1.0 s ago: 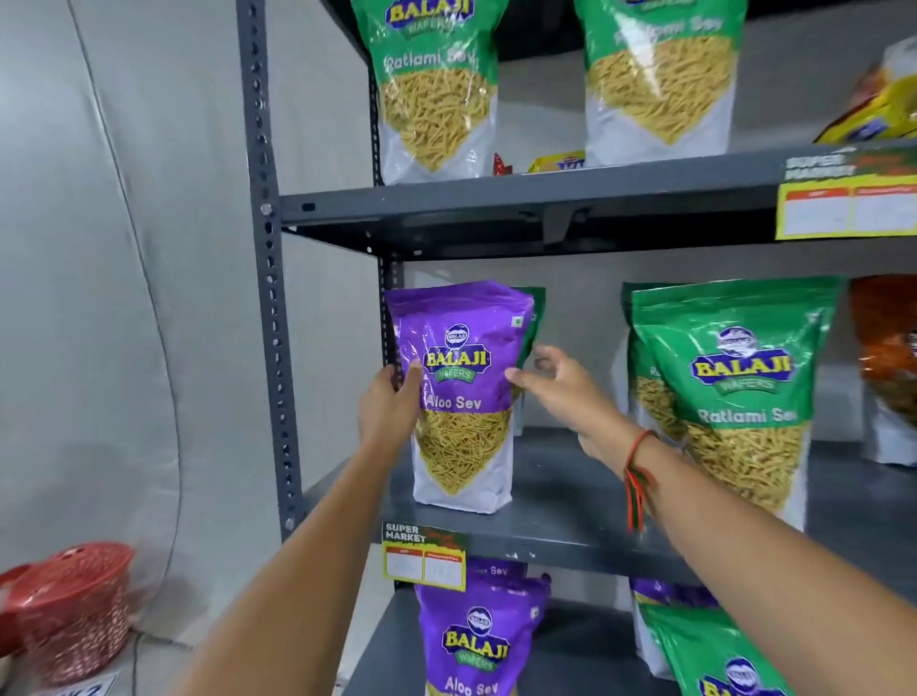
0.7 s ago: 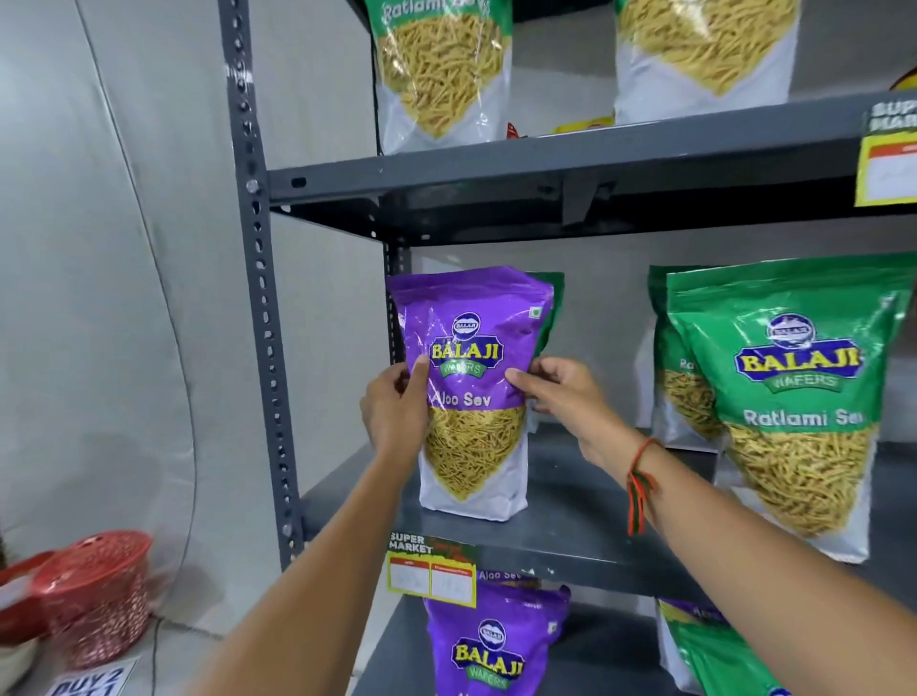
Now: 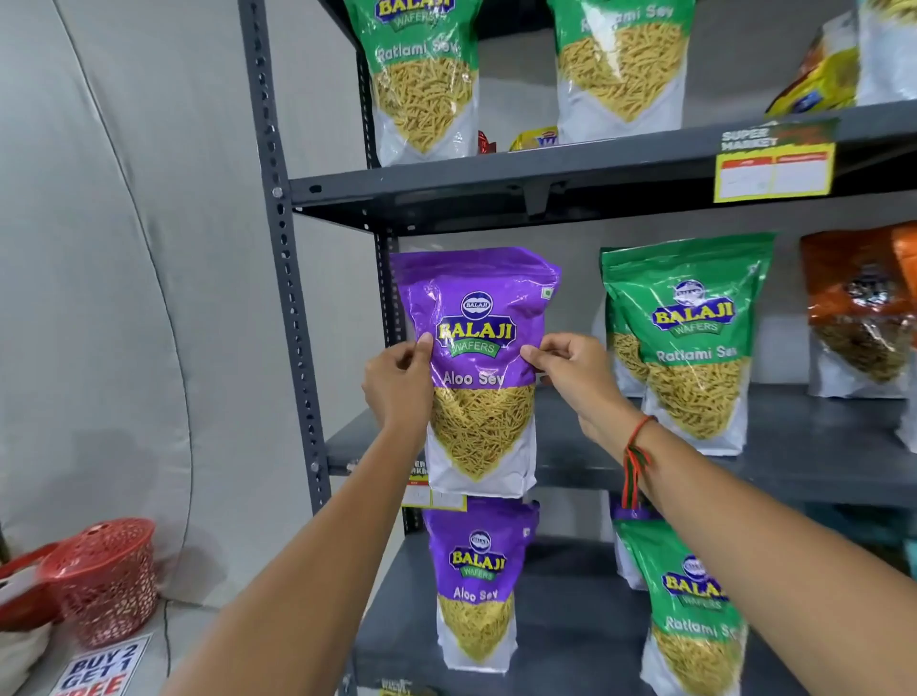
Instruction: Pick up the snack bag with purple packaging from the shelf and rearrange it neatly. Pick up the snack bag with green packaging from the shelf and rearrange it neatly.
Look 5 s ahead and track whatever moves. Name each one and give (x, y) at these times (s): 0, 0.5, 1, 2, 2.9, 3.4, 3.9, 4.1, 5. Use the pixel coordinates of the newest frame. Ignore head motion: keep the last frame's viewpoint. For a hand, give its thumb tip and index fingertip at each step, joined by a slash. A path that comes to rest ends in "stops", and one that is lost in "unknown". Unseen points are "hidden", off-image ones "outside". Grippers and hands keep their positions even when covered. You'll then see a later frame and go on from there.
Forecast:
purple Balaji Aloo Sev bag: (477, 372) (540, 528) (585, 608) (573, 612) stops
green Balaji Ratlami Sev bag: (693, 614) (693, 614) (693, 614) (693, 614) (689, 626) outside (592, 459) (520, 370) (478, 353)
left hand: (424, 330)/(435, 351) (476, 482)/(485, 503) (532, 575)/(533, 605) (603, 600)/(593, 597) (663, 617)/(669, 625) (707, 668)/(711, 671) (529, 455)/(532, 456) (463, 361)/(474, 373) (486, 433)/(448, 403)
right hand: (523, 351)/(525, 361) (603, 510)/(609, 524) (625, 587)/(628, 590) (699, 615)/(700, 610) (770, 617)/(765, 606) outside (665, 458)/(665, 478) (577, 357)/(583, 385) (503, 439)/(517, 393)

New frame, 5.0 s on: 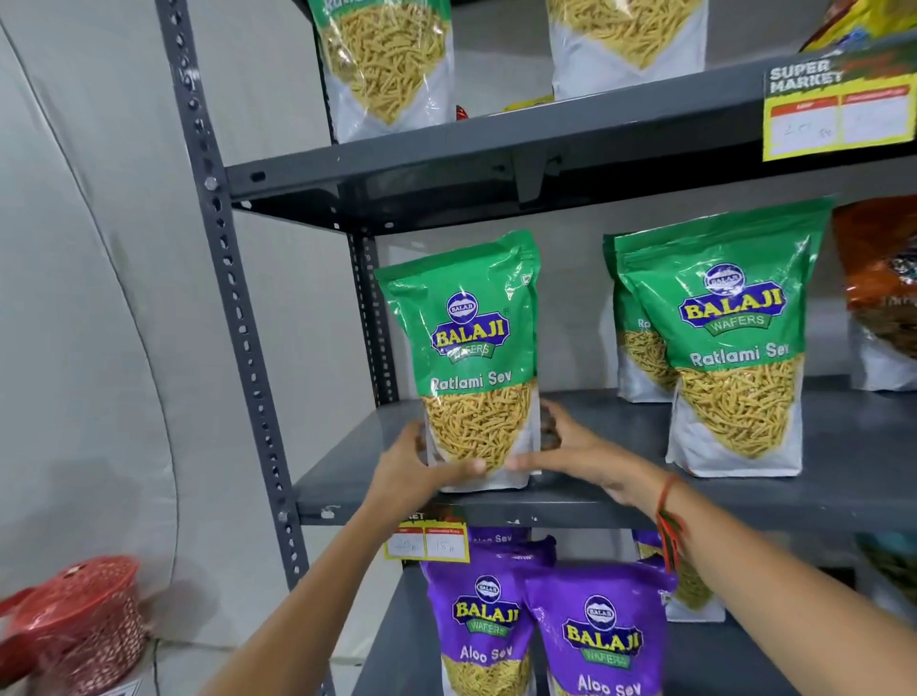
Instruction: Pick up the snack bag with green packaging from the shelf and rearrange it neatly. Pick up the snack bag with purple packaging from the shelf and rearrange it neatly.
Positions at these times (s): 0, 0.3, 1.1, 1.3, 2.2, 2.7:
purple Balaji Aloo Sev bag: (602, 666) (602, 666) (602, 666) (602, 666) (625, 654) (735, 649)
green Balaji Ratlami Sev bag: (471, 364) (465, 362) (448, 369) stops
left hand: (487, 465)/(439, 427) (477, 470)/(438, 426) (476, 488)/(422, 446) (527, 581)/(480, 545) outside outside
right hand: (508, 470)/(520, 409) (495, 470)/(499, 418) (552, 474)/(572, 423) (624, 575)/(627, 532) outside outside

